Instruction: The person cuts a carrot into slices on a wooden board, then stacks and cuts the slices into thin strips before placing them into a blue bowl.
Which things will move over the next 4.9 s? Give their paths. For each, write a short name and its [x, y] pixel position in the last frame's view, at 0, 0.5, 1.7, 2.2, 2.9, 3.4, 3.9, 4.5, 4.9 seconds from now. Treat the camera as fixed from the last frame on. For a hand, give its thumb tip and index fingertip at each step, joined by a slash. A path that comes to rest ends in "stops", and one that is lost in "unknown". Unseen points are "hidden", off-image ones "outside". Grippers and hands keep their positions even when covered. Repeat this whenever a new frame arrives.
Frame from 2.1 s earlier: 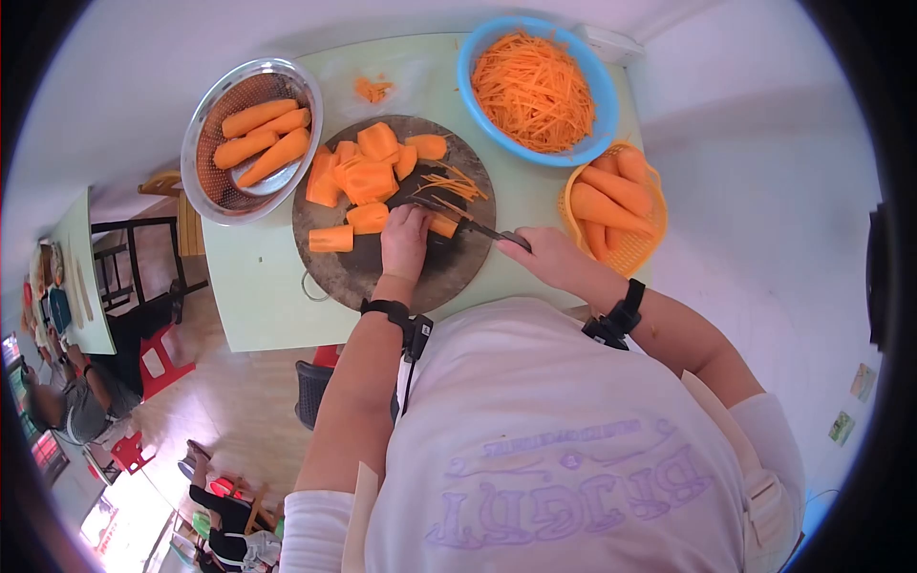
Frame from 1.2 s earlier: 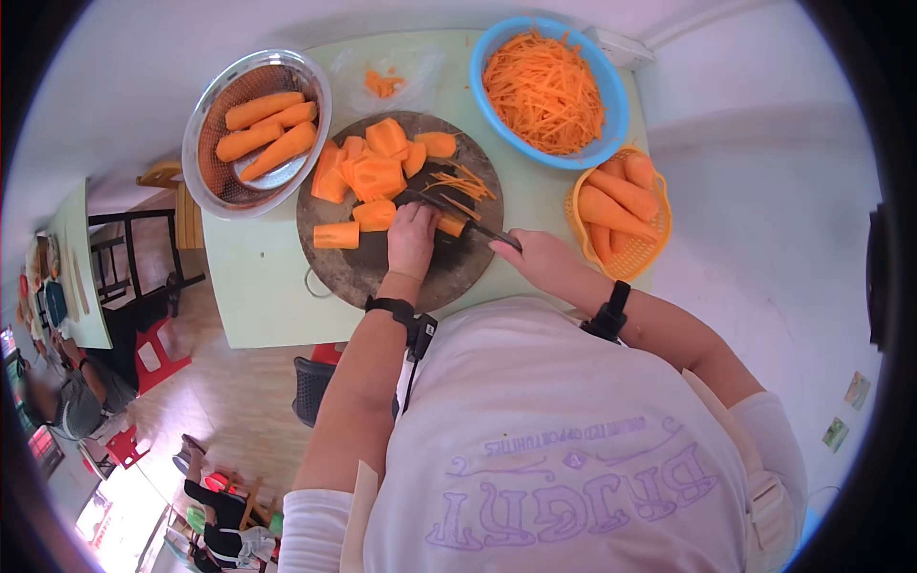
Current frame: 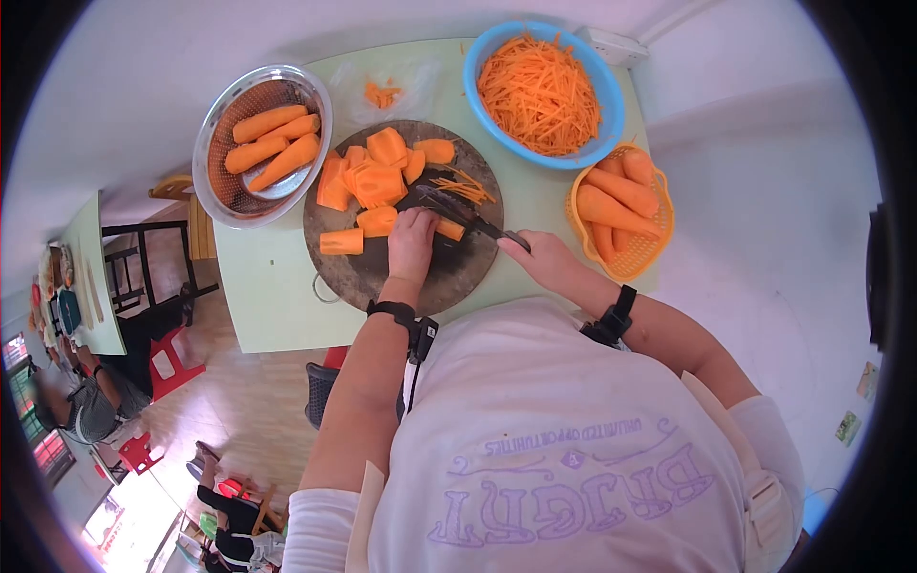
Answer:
kitchen cleaver with dark handle: [468, 221] [466, 227] [474, 222] [478, 222] [472, 223] [470, 225] [460, 222] [476, 211] [486, 205]
right hand: [501, 244]/[514, 253] [496, 252]/[519, 259] [506, 244]/[525, 252] [518, 247]/[535, 256] [501, 243]/[527, 248] [501, 241]/[526, 248] [490, 240]/[518, 246] unknown

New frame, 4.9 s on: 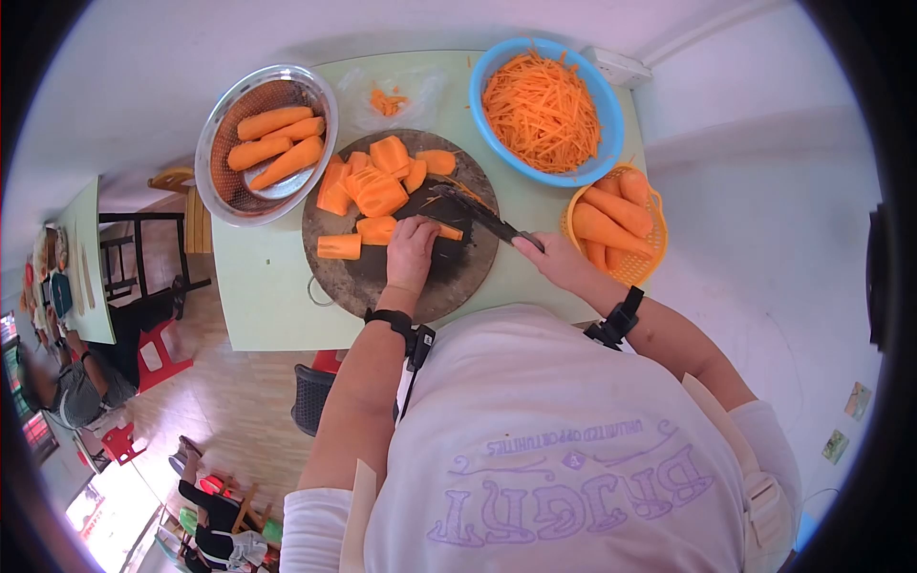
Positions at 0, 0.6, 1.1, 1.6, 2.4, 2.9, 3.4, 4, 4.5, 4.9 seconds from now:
kitchen cleaver with dark handle: [484, 218] [469, 235] [464, 229] [469, 235] [470, 233] [463, 234] [465, 230] [458, 232] [466, 235] [464, 238]
right hand: [514, 243]/[527, 258] [498, 259]/[524, 267] [495, 253]/[512, 256] [500, 258]/[524, 266] [499, 254]/[520, 263] [491, 258]/[519, 267] stops

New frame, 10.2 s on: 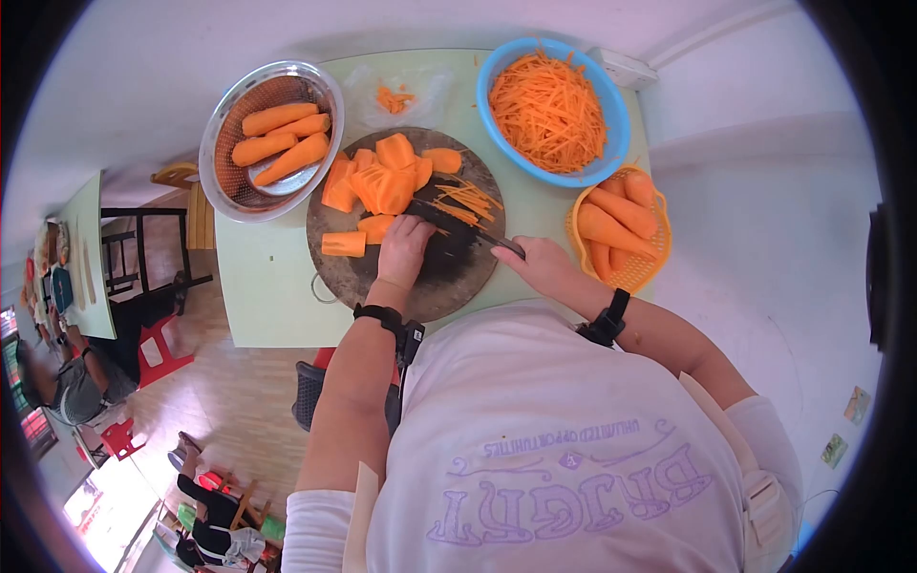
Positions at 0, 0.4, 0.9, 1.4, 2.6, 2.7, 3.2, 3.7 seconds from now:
kitchen cleaver with dark handle: [466, 228] [463, 235] [461, 235] [462, 234] [467, 237] [469, 235] [467, 238] [488, 225]
right hand: [494, 252]/[516, 261] [488, 258]/[515, 266] [487, 255]/[518, 265] [487, 256]/[518, 264] [492, 260]/[520, 268] [495, 257]/[521, 267] [494, 257]/[520, 266] [521, 249]/[535, 259]

